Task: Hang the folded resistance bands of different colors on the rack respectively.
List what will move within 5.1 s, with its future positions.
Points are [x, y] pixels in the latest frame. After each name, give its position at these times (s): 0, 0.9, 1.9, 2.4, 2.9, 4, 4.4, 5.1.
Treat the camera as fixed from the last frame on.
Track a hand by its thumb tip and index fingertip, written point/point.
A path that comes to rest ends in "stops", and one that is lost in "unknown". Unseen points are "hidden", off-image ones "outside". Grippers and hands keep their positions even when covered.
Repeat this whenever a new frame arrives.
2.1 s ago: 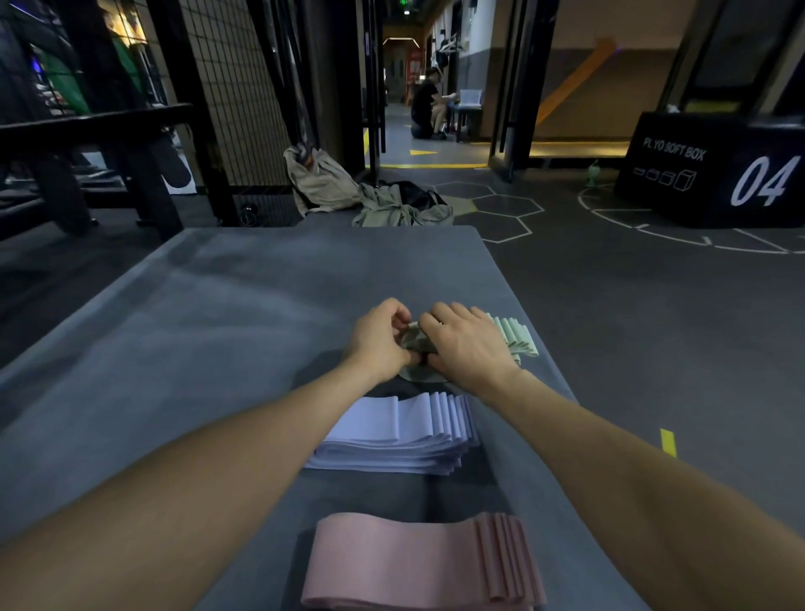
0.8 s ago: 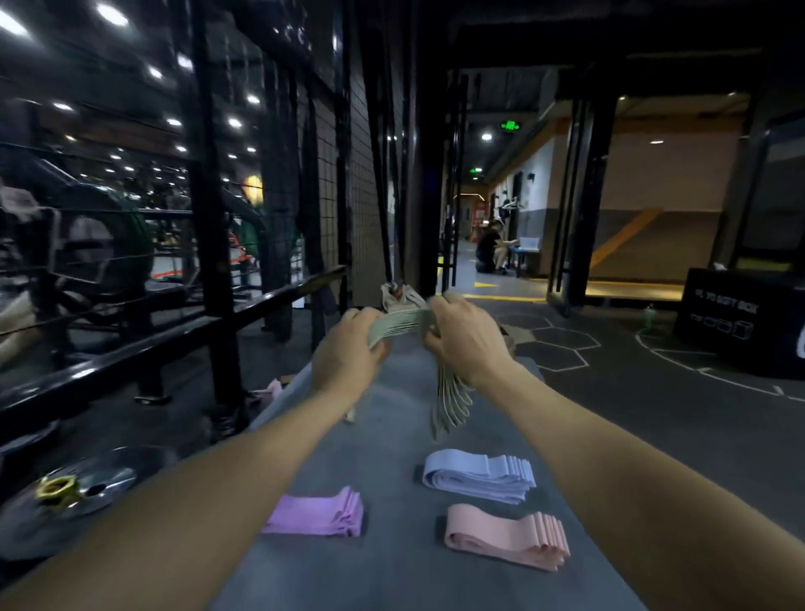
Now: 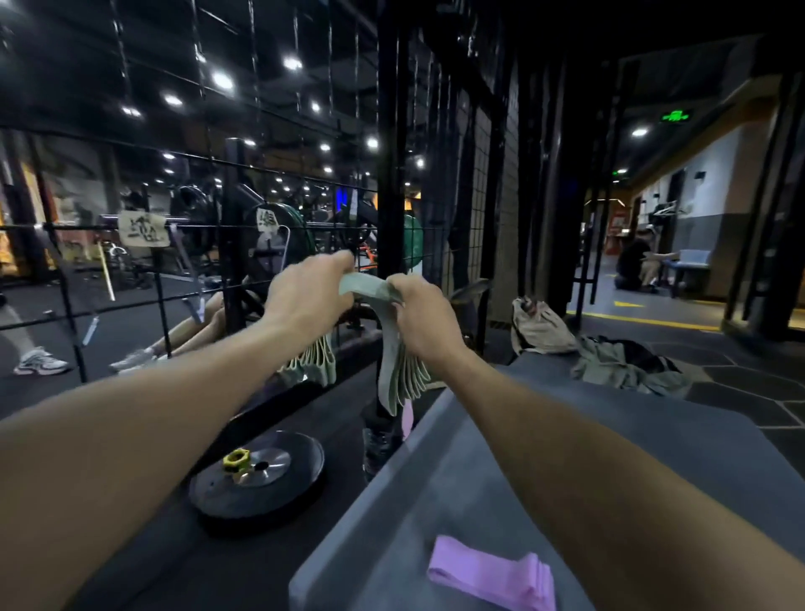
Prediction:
green resistance band bundle: [367, 309] [311, 288] [308, 308] [310, 311] [303, 312] [299, 320] [302, 311] [298, 324]
left hand: [348, 288]/[350, 272] [300, 250]/[308, 236] [298, 272]/[292, 259] [307, 267]/[311, 247] [301, 268]/[300, 252] [294, 289]/[275, 276] [288, 283]/[276, 276] [287, 289]/[272, 273]
right hand: [395, 302]/[385, 299] [337, 276]/[332, 284] [320, 290]/[321, 278] [315, 292]/[308, 300] [292, 286]/[301, 290] [301, 294]/[304, 264] [308, 278]/[306, 261] [301, 290]/[298, 294]

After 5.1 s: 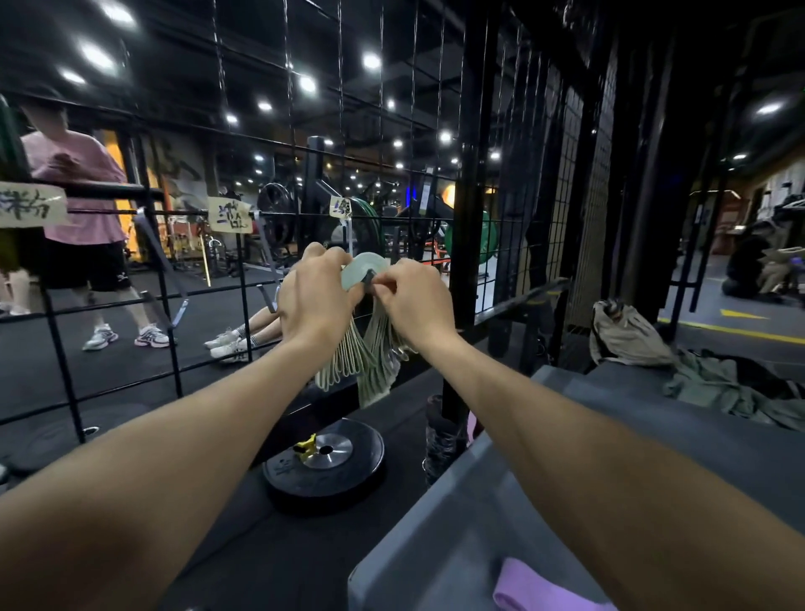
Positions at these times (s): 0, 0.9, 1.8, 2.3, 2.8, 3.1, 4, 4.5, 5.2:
green resistance band bundle: [367, 315] [372, 317] [381, 316] [394, 309] [394, 316] [395, 342] stops
left hand: [361, 278]/[347, 261] [360, 282]/[364, 264] [373, 321]/[357, 265] [383, 304]/[376, 258] [369, 303]/[368, 261] [448, 351]/[453, 319] outside outside outside
right hand: [375, 278]/[372, 283] [362, 283]/[368, 292] [401, 306]/[388, 277] [405, 303]/[406, 277] [413, 313]/[415, 281] [486, 361]/[493, 330] outside outside outside

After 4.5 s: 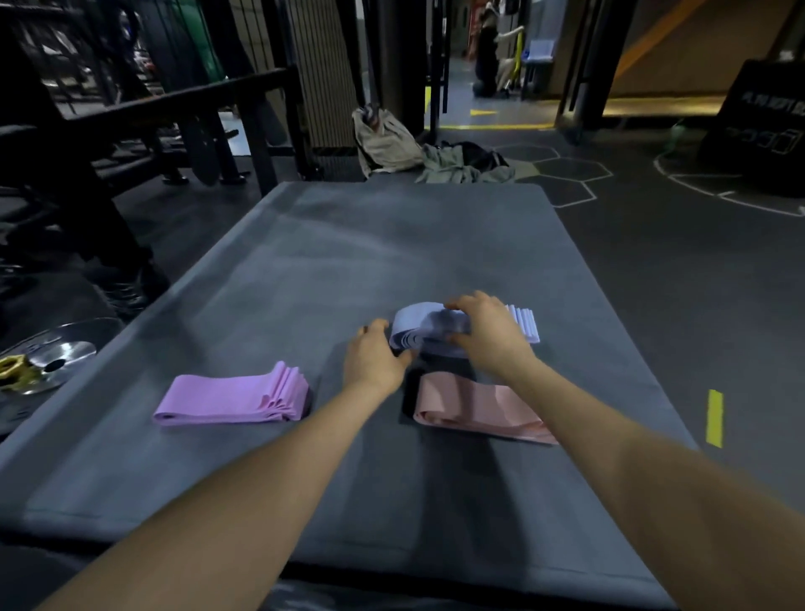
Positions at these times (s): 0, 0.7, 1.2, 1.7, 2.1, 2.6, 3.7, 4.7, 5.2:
blue resistance band bundle: [463, 325] [467, 329] [469, 326] [471, 323] [454, 291] [208, 234] hidden hidden hidden
left hand: [411, 349]/[387, 328] [426, 334]/[420, 309] [418, 337]/[423, 307] [426, 328]/[424, 299] [445, 258]/[441, 227] [142, 196]/[134, 148] unknown
right hand: [459, 327]/[447, 301] [478, 322]/[461, 320] [442, 330]/[437, 306] [444, 330]/[453, 314] [472, 240]/[471, 234] [226, 126]/[228, 109] unknown

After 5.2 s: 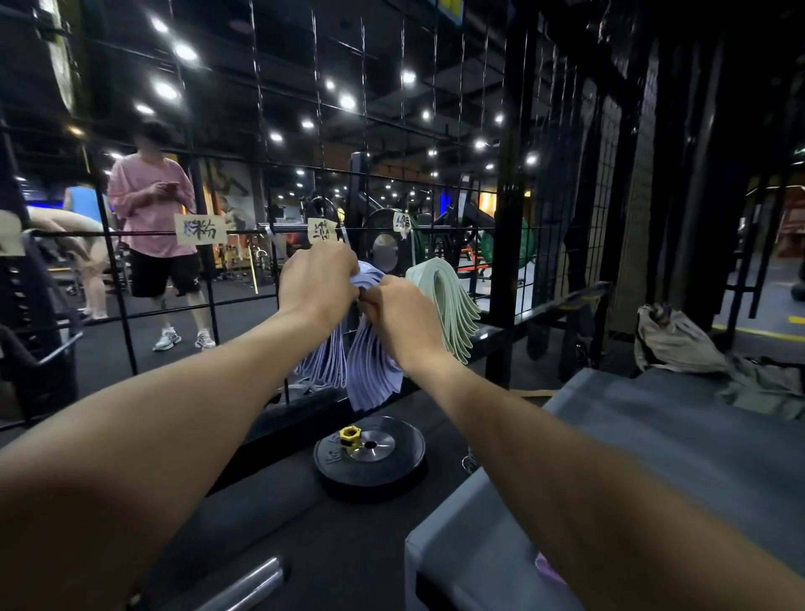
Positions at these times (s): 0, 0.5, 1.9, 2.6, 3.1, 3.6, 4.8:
blue resistance band bundle: [358, 330] [366, 330] [376, 333] [379, 328] [376, 326] [382, 326] [362, 346]
left hand: [347, 285]/[350, 286] [349, 270]/[357, 269] [365, 300]/[358, 287] [353, 344]/[352, 277] [343, 354]/[348, 289] [359, 347]/[358, 290] [542, 573]/[548, 538]
right hand: [364, 292]/[372, 301] [380, 291]/[369, 316] [373, 300]/[366, 276] [389, 341]/[386, 304] [375, 356]/[387, 319] [417, 358]/[408, 312] [623, 590]/[614, 562]

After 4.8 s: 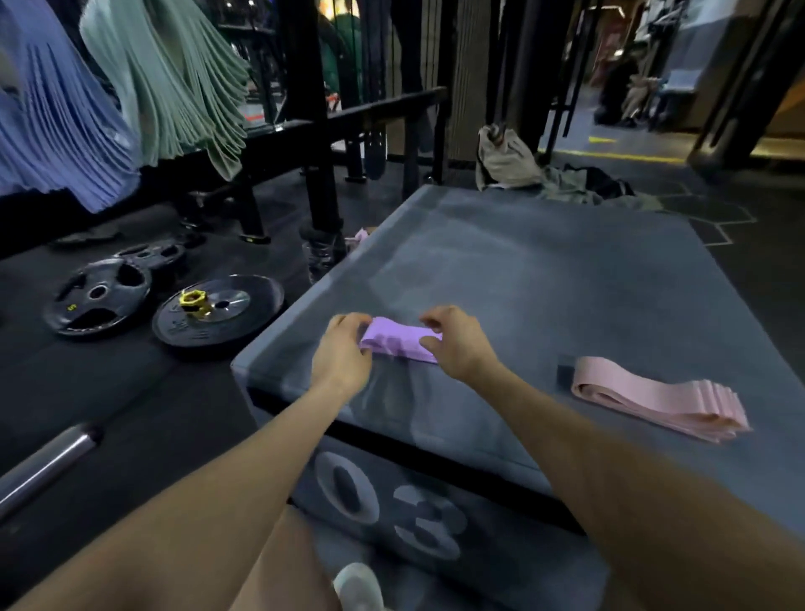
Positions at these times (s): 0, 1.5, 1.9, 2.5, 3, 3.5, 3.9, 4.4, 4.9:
purple resistance band bundle: [409, 340] [423, 342] [423, 334] [255, 293] outside hidden hidden hidden outside
left hand: [361, 348]/[367, 319] [386, 342]/[382, 320] [395, 330]/[390, 319] [181, 227]/[195, 212] unknown
right hand: [426, 339]/[423, 322] [393, 323]/[380, 317] [413, 313]/[400, 311] [246, 200]/[237, 194] outside unknown

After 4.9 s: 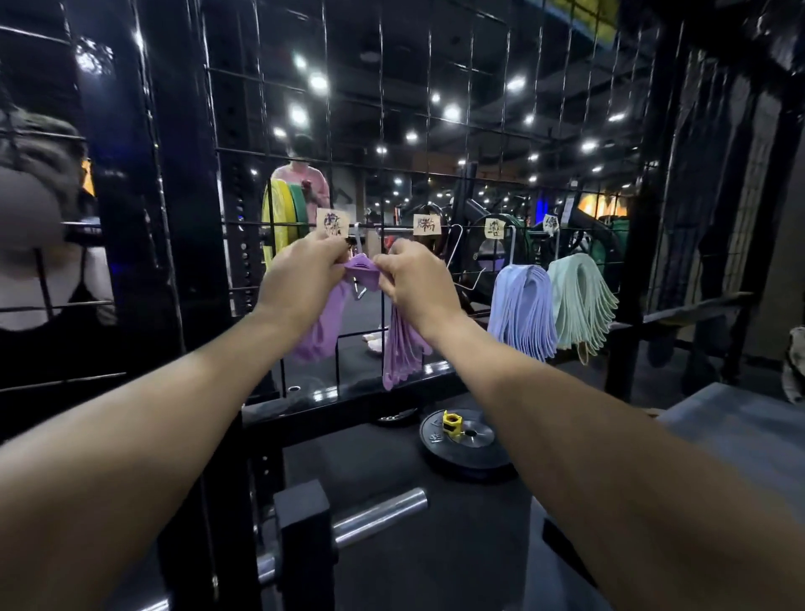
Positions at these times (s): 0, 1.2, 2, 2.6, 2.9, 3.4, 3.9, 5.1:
purple resistance band bundle: [361, 302] [388, 338] [371, 349] stops
left hand: [345, 258]/[342, 261] [370, 320]/[371, 302] [401, 321]/[403, 299] [784, 471]/[781, 444] outside outside outside outside
right hand: [375, 268]/[375, 261] [398, 321]/[400, 304] [440, 349]/[438, 322] outside outside outside outside outside

